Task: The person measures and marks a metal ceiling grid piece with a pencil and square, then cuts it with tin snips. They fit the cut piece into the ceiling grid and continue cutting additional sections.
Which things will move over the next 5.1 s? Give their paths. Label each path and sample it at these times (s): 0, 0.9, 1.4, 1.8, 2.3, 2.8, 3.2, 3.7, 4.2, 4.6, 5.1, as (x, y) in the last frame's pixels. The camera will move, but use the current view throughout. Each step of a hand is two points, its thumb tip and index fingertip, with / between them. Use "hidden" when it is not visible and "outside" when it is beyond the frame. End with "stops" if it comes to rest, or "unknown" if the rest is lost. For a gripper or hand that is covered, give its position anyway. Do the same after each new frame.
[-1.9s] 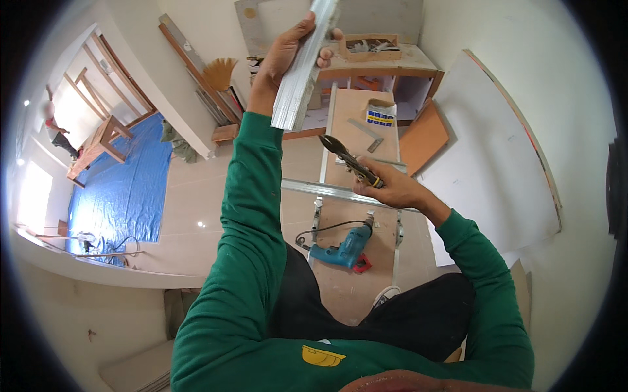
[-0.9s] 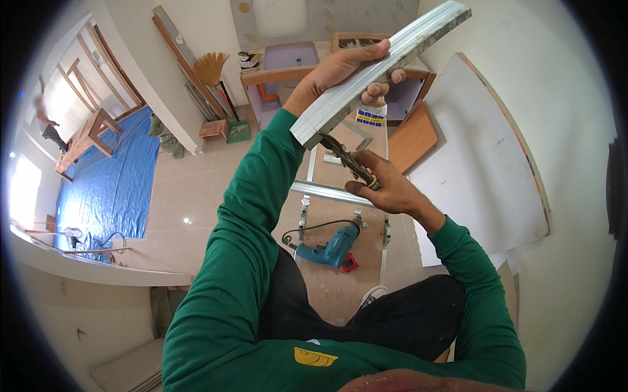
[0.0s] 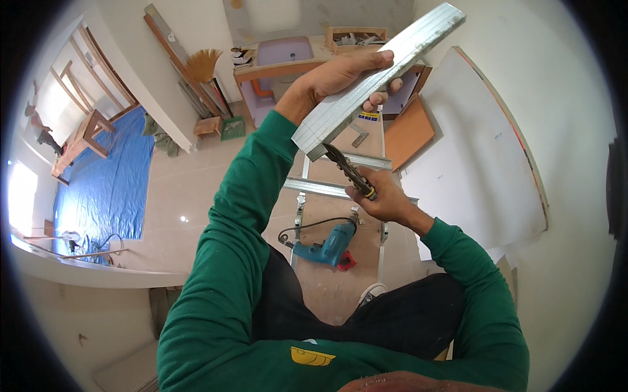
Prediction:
silver metal channel piece: (379, 74) outside outside outside (315, 27) (292, 24) (290, 34) (358, 75) (366, 75) stops
yellow and black tin snips: (355, 176) (355, 143) (362, 131) (364, 131) (371, 125) (375, 145) (366, 156) (355, 183) (360, 179) stops
left hand: (392, 54)/(405, 69) outside outside outside outside outside outside/(310, 1) (371, 35)/(389, 61) (377, 43)/(387, 65) stops
right hand: (348, 192)/(357, 185) (341, 170)/(360, 160) (346, 156)/(360, 151) (348, 155)/(361, 151) (357, 150)/(370, 158) (362, 168)/(369, 164) (364, 184)/(369, 178) (356, 207)/(359, 190) (358, 204)/(365, 191) stops

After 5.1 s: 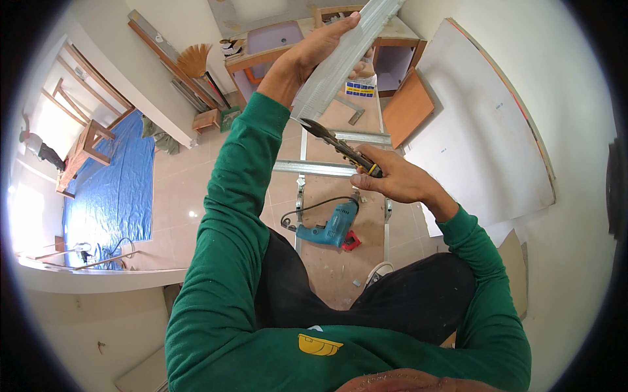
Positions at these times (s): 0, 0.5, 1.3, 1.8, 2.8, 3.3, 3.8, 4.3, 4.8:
silver metal channel piece: (348, 47) (350, 48) (377, 60) (388, 70) (362, 20) (377, 47) (360, 4) (331, 4) (322, 5)
yellow and black tin snips: (350, 153) (351, 152) (357, 158) (361, 163) (465, 59) (450, 21) (395, 58) (390, 39) (378, 43)
left hand: (357, 17)/(371, 41) (357, 20)/(371, 42) (386, 38)/(390, 57) (400, 47)/(402, 65) (400, 44)/(371, 6) (405, 37)/(395, 10) (378, 10)/outside (372, 0)/(336, 7) (360, 5)/(325, 7)
right hand: (352, 181)/(360, 167) (351, 180)/(360, 167) (362, 180)/(370, 171) (364, 186)/(374, 178) (445, 60)/(439, 68) (421, 14)/(415, 16) (383, 84)/(390, 73) (381, 60)/(390, 40) (373, 68)/(383, 57)

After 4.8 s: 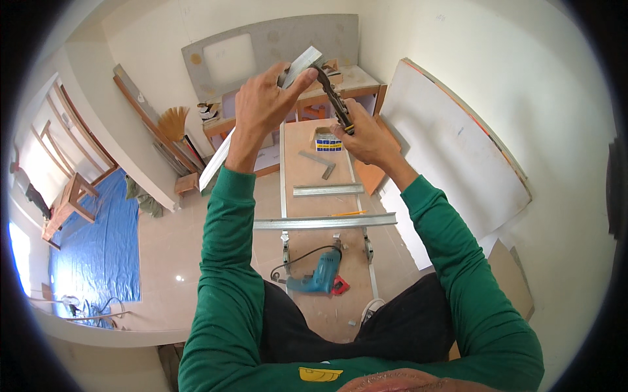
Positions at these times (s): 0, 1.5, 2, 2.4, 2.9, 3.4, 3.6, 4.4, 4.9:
silver metal channel piece: (289, 78) (304, 91) (294, 137) (311, 133) (289, 96) (297, 94) (298, 94) (302, 97) (297, 98)
yellow and black tin snips: (338, 104) (351, 138) (363, 121) (343, 136) (348, 122) (342, 123) (341, 123) (344, 131) (340, 133)
left hand: (318, 77)/(291, 78) (330, 104)/(306, 95) (345, 101)/(330, 95) (340, 87)/(329, 92) (316, 96)/(302, 103) (322, 95)/(309, 106) (322, 98)/(307, 110) (328, 102)/(308, 108) (323, 103)/(305, 110)
right hand: (335, 127)/(343, 116) (340, 157)/(341, 140) (355, 134)/(346, 126) (335, 156)/(334, 140) (351, 155)/(350, 137) (343, 153)/(343, 131) (340, 154)/(342, 131) (338, 157)/(343, 142) (335, 160)/(342, 146)

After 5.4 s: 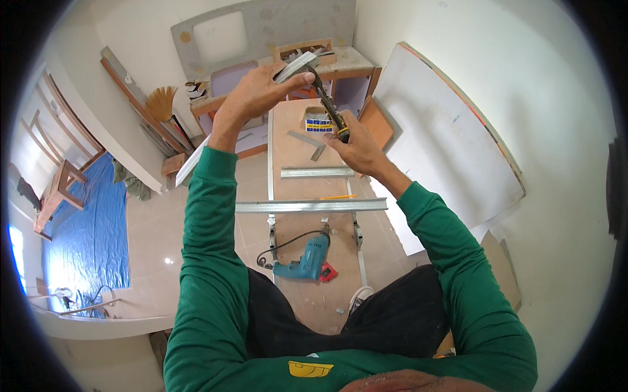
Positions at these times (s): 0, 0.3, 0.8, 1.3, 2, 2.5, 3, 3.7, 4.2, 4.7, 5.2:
silver metal channel piece: (285, 73) (294, 79) (306, 90) (272, 82) (227, 68) (245, 67) (255, 74) (264, 88) (268, 64) (268, 74) (245, 72)
yellow and black tin snips: (333, 111) (337, 112) (344, 114) (347, 101) (301, 158) (301, 155) (303, 156) (315, 166) (320, 100) (350, 111) (332, 132)
left hand: (312, 80)/(292, 84) (324, 90)/(302, 84) (330, 106)/(307, 70) (269, 56)/(295, 75) (184, 59)/(224, 44) (205, 53)/(244, 39) (214, 49)/(256, 40) (247, 45)/(260, 50) (278, 55)/(277, 58) (255, 62)/(269, 62) (228, 51)/(259, 52)
right hand: (326, 136)/(334, 121) (334, 136)/(341, 137) (343, 138)/(351, 148) (340, 127)/(345, 137) (309, 192)/(313, 179) (308, 189)/(313, 177) (315, 187)/(323, 180) (329, 176)/(343, 169) (308, 130)/(323, 127) (316, 126)/(322, 123) (329, 163)/(335, 159)

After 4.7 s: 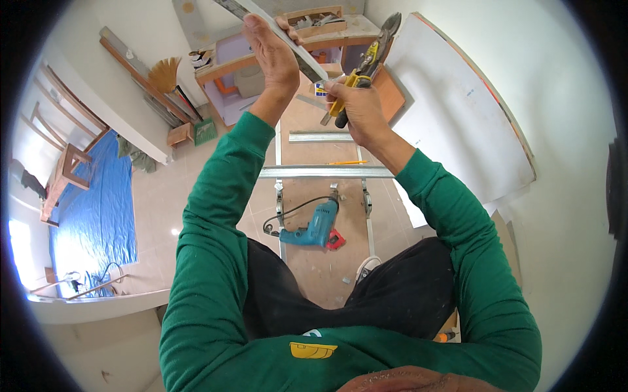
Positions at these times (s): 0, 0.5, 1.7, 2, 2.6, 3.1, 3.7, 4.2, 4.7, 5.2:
silver metal channel piece: (275, 31) (250, 32) (315, 59) (317, 58) (337, 68) (311, 64) (230, 6) (240, 6) stops
yellow and black tin snips: (363, 71) (343, 93) (330, 140) (331, 143) (340, 153) (347, 143) (346, 108) (344, 108) (342, 112) (341, 113)
left hand: (261, 18)/(276, 20) (232, 11)/(265, 12) (317, 37)/(339, 39) (324, 42)/(343, 45) (352, 58)/(361, 59) (328, 42)/(329, 42) outside/(224, 1) outside outside outside
right hand: (326, 85)/(333, 83) (340, 125)/(346, 121) (332, 167)/(331, 137) (332, 168)/(331, 135) (342, 169)/(344, 153) (351, 161)/(353, 138) (337, 138)/(348, 137) (332, 132)/(339, 127) (331, 135)/(338, 130) (331, 136)/(338, 135)

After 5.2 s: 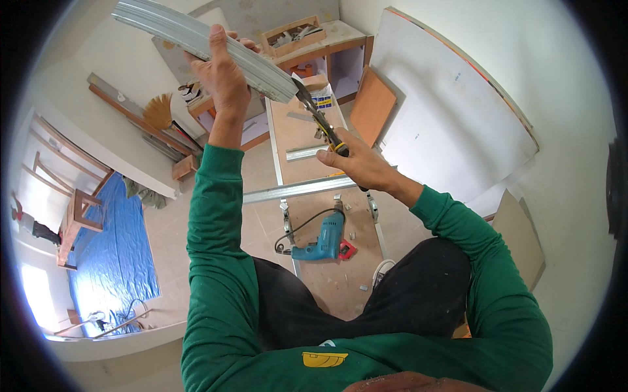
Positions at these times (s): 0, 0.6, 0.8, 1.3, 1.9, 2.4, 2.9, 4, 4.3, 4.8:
silver metal channel piece: (204, 42) (203, 40) (205, 42) (207, 41) (244, 65) (294, 74) (296, 46) (267, 117) (255, 101) (192, 89)
yellow and black tin snips: (326, 127) (326, 126) (326, 127) (326, 127) (330, 139) (341, 99) (343, 105) (361, 270) (391, 172) (360, 212)
left hand: (221, 28)/(204, 35) (221, 28)/(202, 34) (225, 30)/(206, 35) (226, 29)/(209, 34) (232, 39)/(239, 45) (299, 47)/(292, 46) (314, 59)/(298, 50) (263, 61)/(273, 70) (253, 70)/(260, 71) (192, 61)/(206, 75)
right hand: (318, 153)/(328, 150) (319, 153)/(329, 142) (319, 152)/(328, 146) (317, 152)/(329, 150) (324, 163)/(336, 168) (325, 128)/(334, 118) (335, 133)/(341, 119) (374, 272)/(367, 260) (390, 203)/(391, 187) (362, 236)/(371, 205)

